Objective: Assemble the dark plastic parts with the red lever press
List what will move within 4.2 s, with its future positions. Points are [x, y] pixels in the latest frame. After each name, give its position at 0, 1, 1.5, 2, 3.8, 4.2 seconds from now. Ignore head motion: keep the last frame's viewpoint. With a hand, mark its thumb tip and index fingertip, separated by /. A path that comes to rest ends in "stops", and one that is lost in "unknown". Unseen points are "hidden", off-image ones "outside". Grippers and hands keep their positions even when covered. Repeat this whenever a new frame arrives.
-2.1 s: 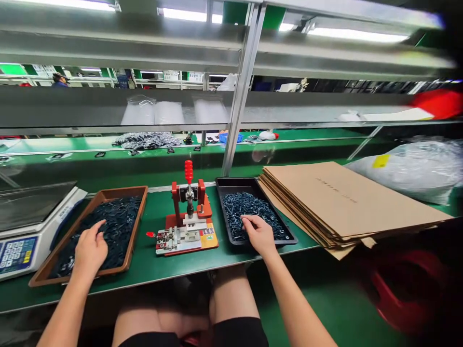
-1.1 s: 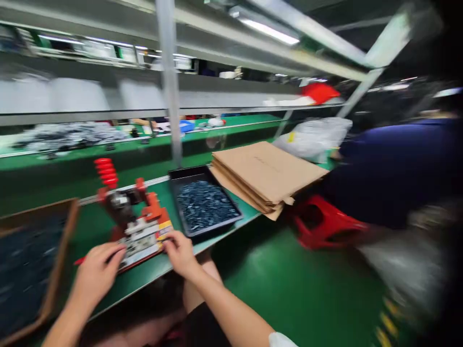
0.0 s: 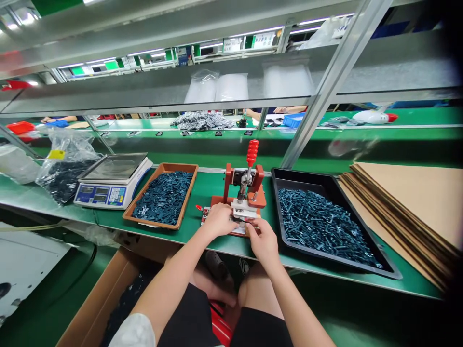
red ribbed press lever: [252, 152] [252, 152] [252, 152] [252, 152] [257, 189] [251, 153]
small red toggle clamp handle: [199, 208] [199, 208] [201, 202] hidden [212, 213] [212, 213]
left hand: [237, 223]/[234, 218] [235, 225]/[237, 221] [202, 193]/[204, 191] [228, 203]/[223, 193] [264, 192]/[269, 183] [254, 142]/[260, 136]
right hand: [248, 224]/[246, 223] [243, 220]/[238, 213] [242, 219]/[237, 214] [244, 219]/[239, 217] stops

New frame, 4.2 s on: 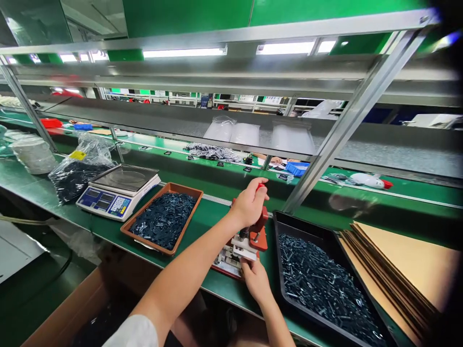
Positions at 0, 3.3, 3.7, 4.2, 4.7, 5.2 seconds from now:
dark plastic pin: hidden hidden [322, 285] [265, 277] [241, 280] [244, 275]
left hand: [265, 183]/[271, 179] [168, 224]/[169, 227] [164, 219]/[167, 221] stops
right hand: [243, 256]/[239, 251] [307, 282]/[304, 281] [321, 281]/[318, 278] [268, 277]/[267, 274] [243, 284]/[239, 279] [248, 275]/[246, 271]

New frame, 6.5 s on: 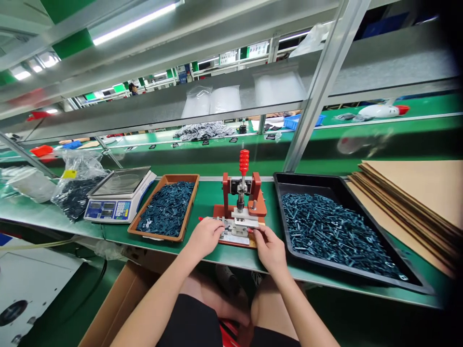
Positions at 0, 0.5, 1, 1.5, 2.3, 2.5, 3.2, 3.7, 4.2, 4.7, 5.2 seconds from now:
red ribbed press lever: [244, 162] [244, 162] [244, 162] [244, 162] [244, 162] [244, 162] [244, 162] [244, 162] [244, 162] [247, 192] [248, 193]
dark plastic pin: [251, 229] [249, 229] [247, 231] [241, 230] [240, 231] [239, 231] [241, 231] hidden hidden hidden hidden
left hand: [222, 227]/[225, 227] [236, 225]/[238, 226] [240, 236]/[239, 227] [239, 236]/[239, 228] [238, 233]/[238, 230] [238, 234]/[238, 229] [237, 233]/[239, 227] [229, 209]/[225, 199] [222, 192]/[219, 183] [260, 195]/[257, 184] [260, 199]/[254, 187]
right hand: [256, 229]/[253, 228] [254, 230]/[251, 229] [250, 230]/[248, 229] [244, 229]/[241, 224] [241, 230]/[240, 228] [243, 230]/[240, 226] [245, 228]/[240, 223] [246, 228]/[241, 223] [246, 226]/[241, 222] [250, 229]/[242, 222] [247, 227]/[240, 218]

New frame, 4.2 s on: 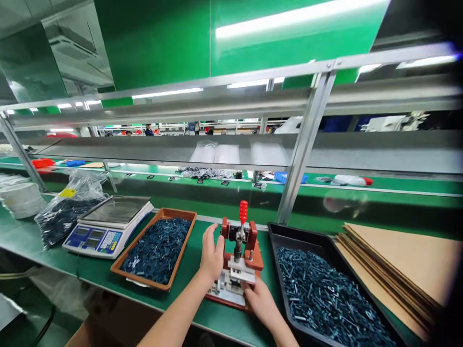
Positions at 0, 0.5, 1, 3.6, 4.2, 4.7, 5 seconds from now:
red ribbed press lever: [243, 211] [247, 239] [248, 240] [248, 243] [248, 242] stops
left hand: [221, 234]/[219, 224] [259, 244]/[256, 233] [259, 248]/[254, 235] [253, 248]/[255, 241] [254, 247]/[255, 241] [254, 248]/[254, 240] [256, 244]/[256, 238]
right hand: [242, 278]/[236, 273] [246, 284]/[238, 273] [243, 280]/[236, 268] [241, 276]/[240, 270] [241, 278]/[239, 268] [245, 283]/[244, 280] [246, 284]/[244, 286]

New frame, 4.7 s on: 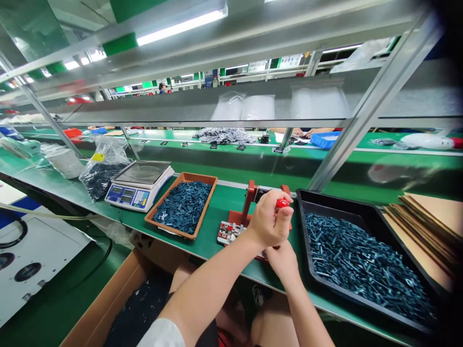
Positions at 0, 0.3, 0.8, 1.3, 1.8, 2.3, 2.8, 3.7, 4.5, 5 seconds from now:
red ribbed press lever: [281, 205] [283, 202] [284, 184] [286, 183] [287, 198] [287, 202] [289, 202] [286, 197] [289, 203] [286, 203]
left hand: [292, 211]/[289, 203] [296, 207]/[292, 201] [298, 180]/[294, 187] [301, 181]/[294, 186] [302, 204]/[294, 199] [294, 207]/[299, 197] [295, 208]/[300, 199] [293, 199]/[301, 196] [296, 206]/[302, 200] [301, 197]/[303, 204]
right hand: [266, 241]/[265, 238] [267, 242]/[265, 243] [265, 240]/[262, 237] [265, 239]/[262, 236] [267, 242]/[261, 235] [264, 237]/[263, 229] [265, 239]/[264, 233] [265, 241]/[264, 241] unknown

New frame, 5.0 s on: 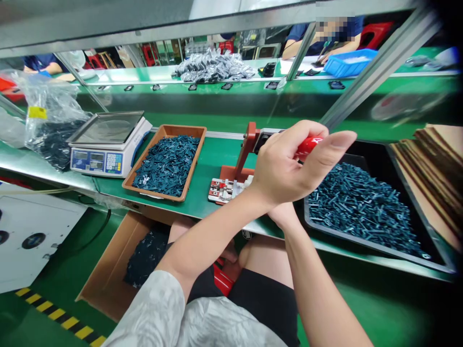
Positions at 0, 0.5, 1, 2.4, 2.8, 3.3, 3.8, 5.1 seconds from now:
red ribbed press lever: [307, 148] [307, 147] [318, 116] [320, 146] [311, 145] [312, 147] [304, 147] [311, 85]
left hand: [349, 133]/[332, 147] [327, 150]/[338, 132] [366, 106]/[324, 124] [356, 133]/[315, 151] [346, 138]/[313, 150] [346, 140]/[313, 151] [334, 126]/[304, 160] [358, 31]/[326, 89]

